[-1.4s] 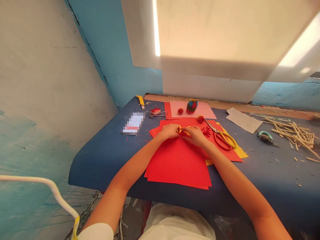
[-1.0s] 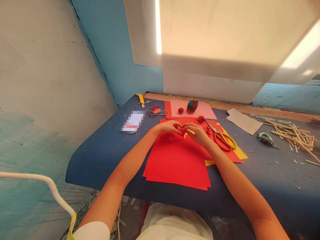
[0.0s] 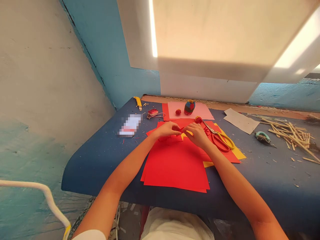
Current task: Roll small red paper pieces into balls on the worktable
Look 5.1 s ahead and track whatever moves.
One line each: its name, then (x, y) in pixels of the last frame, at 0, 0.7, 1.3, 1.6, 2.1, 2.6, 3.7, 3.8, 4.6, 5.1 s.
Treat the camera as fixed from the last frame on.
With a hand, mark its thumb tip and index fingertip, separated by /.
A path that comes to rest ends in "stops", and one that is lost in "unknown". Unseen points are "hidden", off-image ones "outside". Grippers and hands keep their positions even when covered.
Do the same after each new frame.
small red paper piece: (182, 130) (184, 125) (185, 126) (184, 130) (199, 118) (184, 133) (183, 130) (184, 129) (185, 123) (188, 124)
left hand: (183, 133)/(181, 134) (184, 129)/(184, 128) (185, 129)/(185, 130) (186, 133)/(185, 136) (188, 135)/(186, 139) (186, 127)/(183, 130) (184, 131)/(184, 132) (184, 131)/(185, 131) (184, 125)/(186, 126) (186, 126)/(187, 127)
right hand: (185, 131)/(183, 132) (186, 127)/(184, 127) (186, 126)/(185, 128) (185, 127)/(186, 132) (202, 114)/(200, 120) (184, 130)/(187, 127) (184, 131)/(184, 133) (185, 131)/(184, 133) (186, 127)/(187, 125) (189, 125)/(189, 127)

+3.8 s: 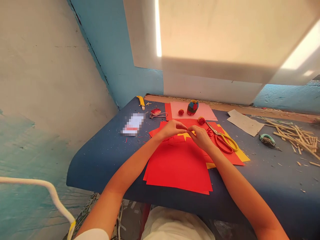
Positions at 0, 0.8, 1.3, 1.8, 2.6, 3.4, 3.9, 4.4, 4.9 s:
small red paper piece: (187, 129) (188, 124) (191, 125) (189, 124) (191, 128) (188, 127) (187, 127) (188, 130) (188, 123)
left hand: (187, 132)/(188, 131) (188, 126)/(189, 127) (190, 126)/(191, 127) (187, 124)/(187, 126) (192, 127)/(190, 130) (186, 127)/(187, 130) (187, 125)/(187, 128) (188, 131)/(187, 135) (188, 123)/(188, 126)
right hand: (188, 131)/(187, 133) (189, 127)/(190, 125) (192, 126)/(193, 127) (191, 126)/(192, 123) (189, 130)/(185, 127) (191, 128)/(190, 128) (192, 130)/(187, 130) (189, 131)/(195, 128) (190, 128)/(188, 128)

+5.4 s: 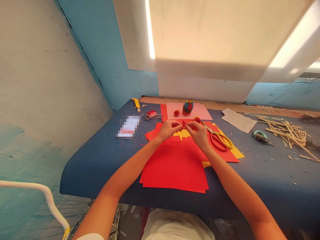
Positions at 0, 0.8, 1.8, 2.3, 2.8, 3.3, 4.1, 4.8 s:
small red paper piece: (183, 124) (183, 126) (183, 126) (184, 128) (183, 131) (183, 130) (182, 131) (181, 125)
left hand: (184, 126)/(183, 128) (184, 128)/(184, 130) (183, 127)/(182, 127) (182, 128)/(183, 131) (182, 130)/(181, 132) (181, 129)/(181, 132) (185, 132)/(181, 136) (180, 123)/(181, 127)
right hand: (185, 125)/(185, 127) (185, 128)/(184, 126) (183, 129)/(186, 123) (183, 129)/(186, 126) (183, 131)/(184, 132) (185, 130)/(184, 131) (185, 131)/(184, 134) (183, 126)/(181, 127)

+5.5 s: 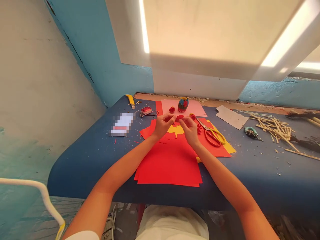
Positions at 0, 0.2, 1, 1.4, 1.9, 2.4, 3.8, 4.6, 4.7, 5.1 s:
small red paper piece: (178, 119) (179, 120) (177, 124) (177, 126) (177, 124) (178, 124) (176, 122) (180, 123) (193, 116) (200, 127)
left hand: (176, 116)/(177, 119) (178, 120)/(177, 122) (177, 122)/(177, 126) (176, 126)/(176, 128) (177, 124)/(176, 127) (176, 125)/(176, 128) (176, 120)/(175, 123) (177, 123)/(177, 125) (176, 123)/(175, 125) (168, 132)/(169, 131)
right hand: (180, 120)/(179, 120) (181, 121)/(180, 122) (179, 124)/(180, 128) (179, 126)/(179, 129) (177, 126)/(178, 127) (178, 125)/(178, 127) (177, 123)/(177, 124) (184, 120)/(182, 121) (194, 116)/(192, 117) (202, 126)/(201, 123)

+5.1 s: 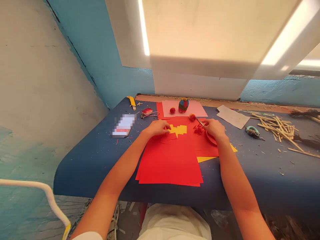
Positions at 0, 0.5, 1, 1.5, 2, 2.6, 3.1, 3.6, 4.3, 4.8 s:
small red paper square: (171, 136) (174, 128) (177, 128) (178, 124) (180, 124) (179, 127) (180, 127) (179, 130) (176, 127) (179, 127)
left hand: (169, 132)/(170, 131) (173, 131)/(171, 132) (176, 133)/(178, 130) (177, 127)/(177, 127) (179, 125)/(178, 129) (181, 128)/(179, 131) (181, 130)/(181, 133) (180, 124)/(179, 127) (178, 124)/(177, 126) (179, 127)/(179, 129)
right hand: (203, 126)/(202, 123) (188, 127)/(184, 119) (180, 130)/(176, 132) (179, 125)/(178, 126) (181, 123)/(179, 125) (180, 124)/(179, 127) (181, 123)/(181, 127) (179, 126)/(184, 124) (177, 130)/(175, 131) (179, 128)/(179, 130)

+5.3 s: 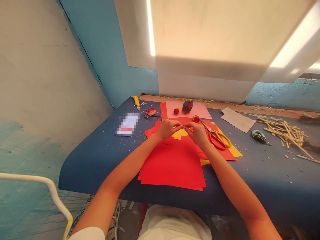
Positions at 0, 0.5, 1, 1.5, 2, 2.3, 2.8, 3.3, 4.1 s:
small red paper square: (183, 126) (184, 123) (184, 123) (179, 123) (183, 123) (183, 126) (179, 126) (178, 126) (181, 132)
left hand: (183, 126)/(182, 128) (183, 122)/(183, 124) (181, 121)/(181, 125) (185, 123)/(180, 126) (181, 124)/(182, 126) (180, 126)/(182, 129) (179, 123)/(180, 127) (179, 123)/(179, 127) (180, 136)/(182, 139)
right hand: (184, 127)/(184, 129) (186, 123)/(192, 122) (188, 123)/(189, 121) (180, 129)/(181, 123) (186, 125)/(185, 124) (184, 126)/(183, 127) (186, 127)/(180, 127) stops

